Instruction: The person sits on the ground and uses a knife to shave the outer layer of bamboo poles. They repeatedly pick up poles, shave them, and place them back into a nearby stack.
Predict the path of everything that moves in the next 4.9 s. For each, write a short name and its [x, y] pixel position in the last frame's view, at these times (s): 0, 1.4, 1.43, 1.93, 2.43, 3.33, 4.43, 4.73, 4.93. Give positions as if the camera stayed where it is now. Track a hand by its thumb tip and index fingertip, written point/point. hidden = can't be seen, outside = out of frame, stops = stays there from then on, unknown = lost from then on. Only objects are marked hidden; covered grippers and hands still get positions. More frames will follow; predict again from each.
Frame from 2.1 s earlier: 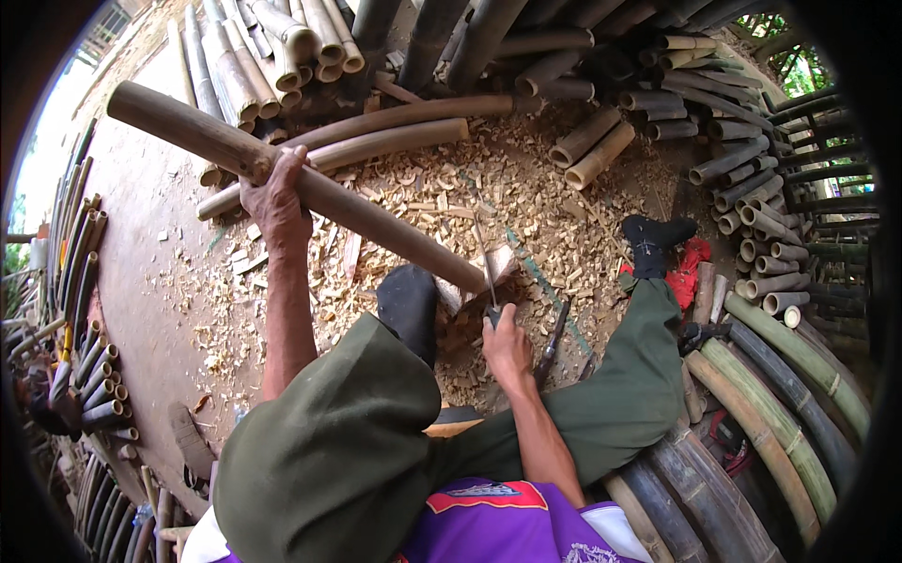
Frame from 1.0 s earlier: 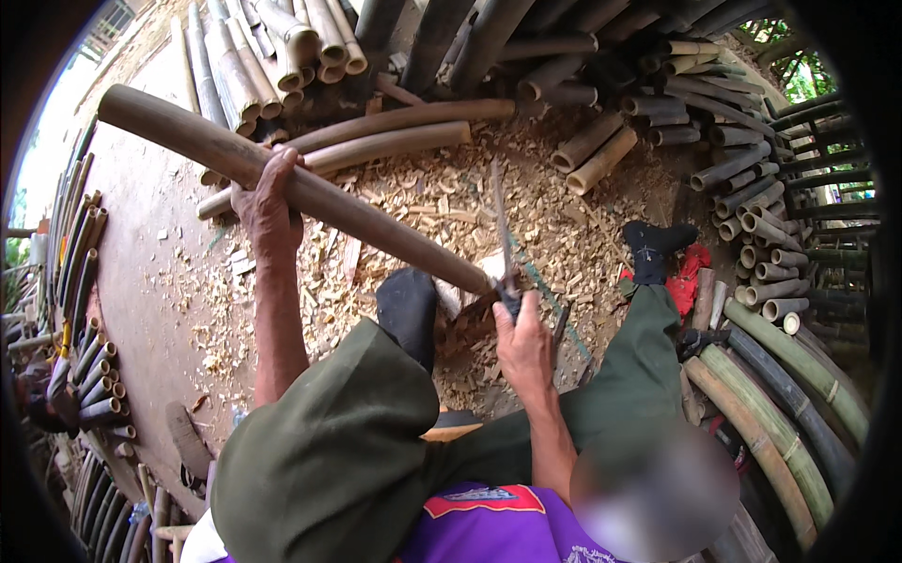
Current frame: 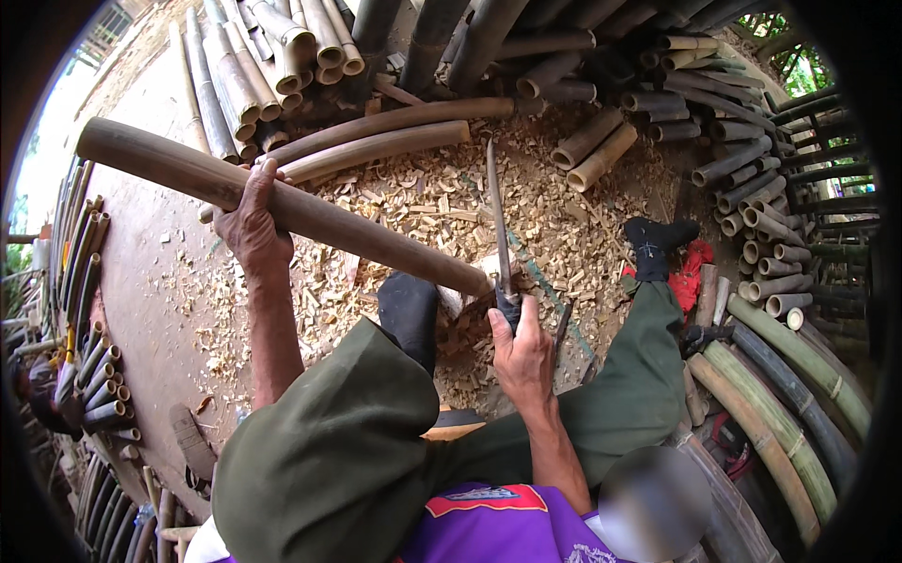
brown bamboo pole with a middle node: [289, 207] [285, 220] [284, 220] [330, 217] [390, 220] [266, 109] [317, 212] [318, 208] [316, 204]
long knife with a black handle: [502, 246] [507, 255] [508, 259] [522, 279] [507, 282] [497, 279] [492, 281] [500, 269] [495, 267]
left hand: [272, 161]/[248, 164] [261, 189]/[245, 168] [261, 189]/[245, 166] [255, 216]/[259, 217] [423, 290]/[420, 272] [272, 152]/[273, 124] [315, 182]/[294, 185] [317, 180]/[300, 178] [317, 178]/[300, 175]
right hand: [496, 313]/[515, 307] [501, 321]/[518, 317] [499, 321]/[519, 316] [507, 327]/[514, 325] [492, 317]/[501, 316] [482, 316]/[493, 314] [493, 320]/[506, 316] [497, 315]/[511, 307] [494, 313]/[508, 309]

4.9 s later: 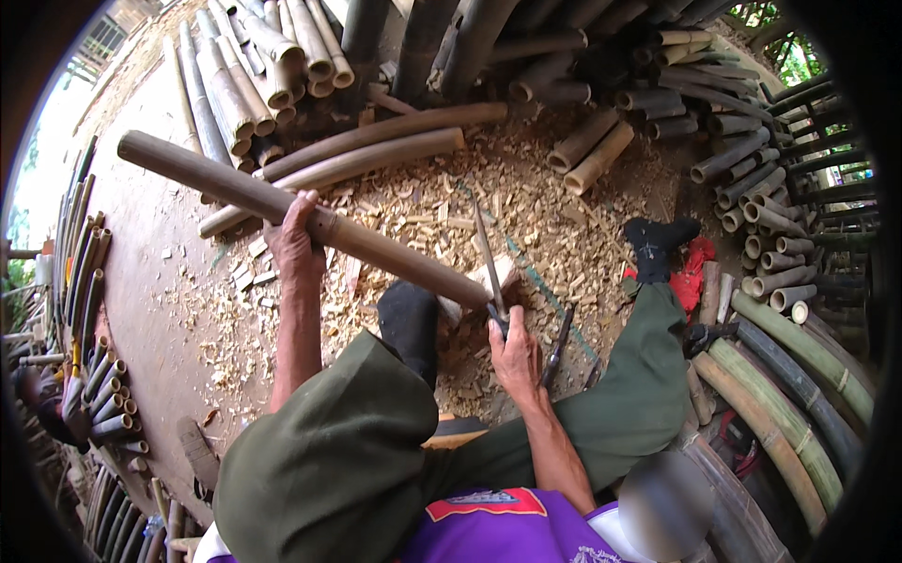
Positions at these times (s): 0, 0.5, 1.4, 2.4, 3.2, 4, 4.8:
brown bamboo pole with a middle node: [310, 220] [314, 218] [311, 218] [306, 222] [299, 233] [300, 239] [295, 229]
long knife with a black handle: [492, 274] [499, 282] [504, 272] [499, 283] [512, 276] [499, 272] [498, 276]
left hand: [310, 195]/[293, 192] [317, 200]/[303, 183] [314, 192]/[292, 177] [315, 203]/[296, 177] [291, 203]/[272, 191] [283, 203]/[263, 202] [295, 205]/[273, 190]

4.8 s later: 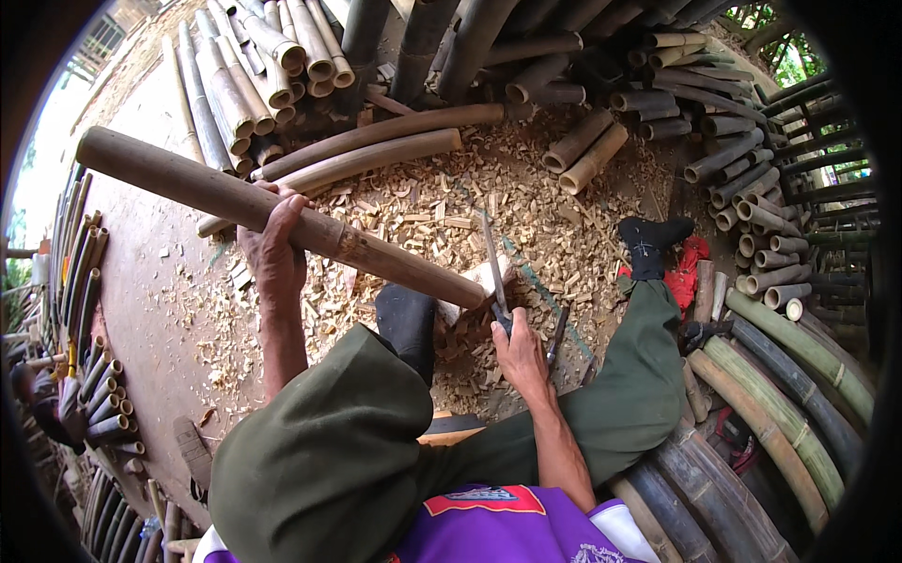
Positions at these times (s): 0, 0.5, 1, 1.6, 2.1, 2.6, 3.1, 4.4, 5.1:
brown bamboo pole with a middle node: [296, 225] [295, 234] [292, 229] [295, 234] [295, 241] [293, 240] [290, 243] [576, 72] [515, 45]
long knife with a black handle: [495, 274] [486, 275] [489, 281] [502, 257] [507, 267] [497, 261] [488, 291] [498, 311] [498, 311]
left hand: [296, 202]/[274, 187] [274, 199]/[255, 195] [294, 188]/[263, 192] [295, 208]/[268, 188] [276, 208]/[255, 202] [288, 220]/[263, 194] [272, 228]/[259, 201] [433, 312]/[416, 301] [443, 312]/[428, 298]
right hand: [495, 323]/[510, 324] [488, 325]/[505, 319] [489, 323]/[506, 322] [497, 319]/[515, 315] [502, 324]/[518, 321] [493, 319]/[508, 317] [487, 328]/[493, 333] [592, 355]/[597, 317] [639, 333]/[674, 299]

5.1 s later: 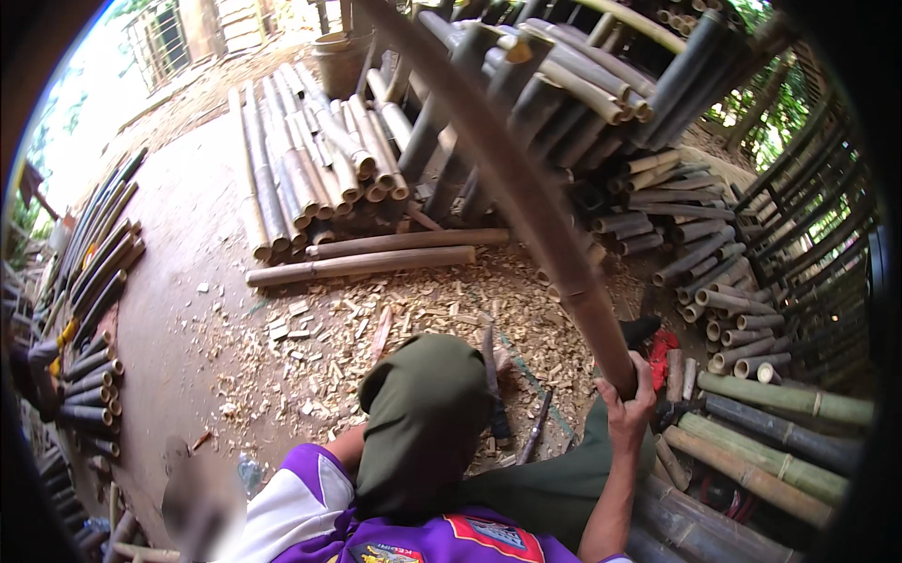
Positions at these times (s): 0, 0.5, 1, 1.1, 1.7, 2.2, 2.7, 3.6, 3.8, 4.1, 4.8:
brown bamboo pole with a middle node: [521, 190] [388, 245] [399, 227] stops
bamboo pole with a darker end: [338, 137] [338, 137] [338, 137] [338, 137] [330, 130] [340, 223] [356, 294] [357, 291] [360, 292] [364, 290] [366, 285]
long knife with a black handle: [493, 390] [493, 390] [493, 390] [493, 390] [495, 396] [490, 391] [502, 369] [499, 363] [490, 362] [495, 364] [500, 339]
left hand: [448, 390]/[436, 378] [460, 387]/[450, 374] [430, 334]/[423, 326] [378, 257]/[370, 257] [346, 138]/[345, 145] [334, 187]/[336, 195] [350, 263]/[339, 264] [359, 267]/[347, 262] [366, 271]/[352, 266] [371, 271]/[356, 266] [374, 273]/[362, 260]
right hand: [601, 378]/[627, 354] [491, 256]/[492, 228] [516, 309]/[527, 292] [524, 376]/[534, 367] [493, 444]/[519, 435] [486, 439]/[503, 428] [494, 416]/[508, 408] [495, 407]/[511, 392] [488, 406]/[501, 392] [485, 398]/[498, 391] [489, 387]/[504, 380]

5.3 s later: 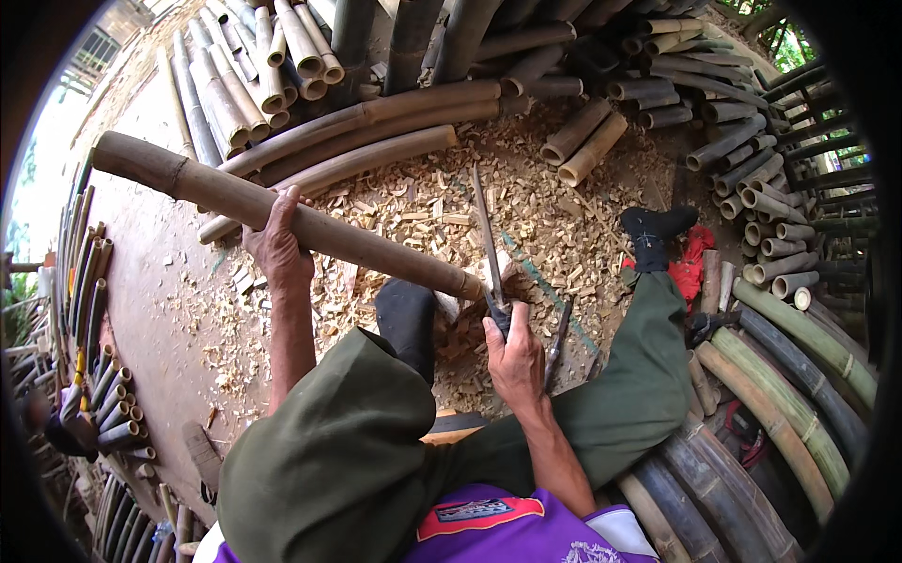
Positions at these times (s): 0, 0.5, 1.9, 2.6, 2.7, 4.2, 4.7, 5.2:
bamboo pole with a darker end: [293, 220] [294, 219] [285, 230] [284, 216] [285, 216] [284, 227] [289, 235] [284, 241]
long knife with a black handle: [490, 256] [503, 256] [500, 252] [488, 254] [495, 249] [494, 279] [515, 271] [489, 289]
left hand: [290, 190]/[271, 191] [297, 198]/[281, 181] [281, 200]/[261, 198] [296, 201]/[275, 178] [296, 202]/[277, 178] [302, 206]/[278, 185] [285, 207]/[262, 205] [284, 224]/[269, 204]

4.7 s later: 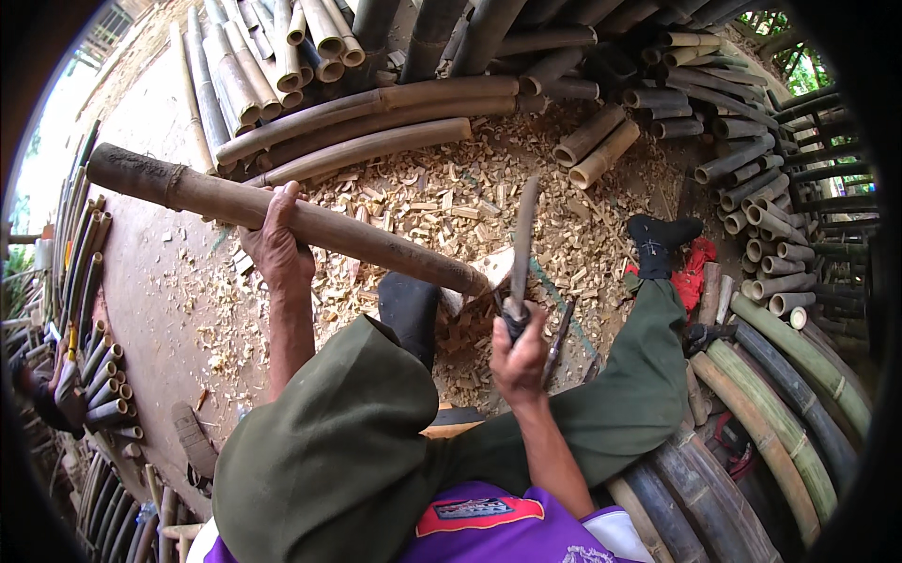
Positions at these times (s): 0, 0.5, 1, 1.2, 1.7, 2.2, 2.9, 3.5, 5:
bamboo pole with a darker end: [293, 218] [289, 223] [280, 217] [273, 218] [377, 226] [382, 178] [283, 163] [307, 209] [308, 192]
long knife with a black handle: [520, 267] [492, 285] [518, 251] [491, 270] [508, 278] [508, 276] [503, 277] [499, 270] [490, 269]
left hand: [292, 188]/[267, 186] [291, 206]/[276, 184] [335, 228]/[298, 184] [329, 222]/[296, 180] [373, 255]/[371, 251] [366, 197]/[371, 161] [289, 129]/[279, 127] [271, 171]/[263, 176] [300, 157]/[279, 156]
right hand: [491, 317]/[508, 309] [491, 324]/[509, 318] [486, 311]/[503, 305] [497, 310]/[510, 309] [494, 321]/[496, 326] [492, 320]/[500, 320] [486, 318]/[496, 316] [491, 319]/[511, 306] [492, 312]/[506, 310]

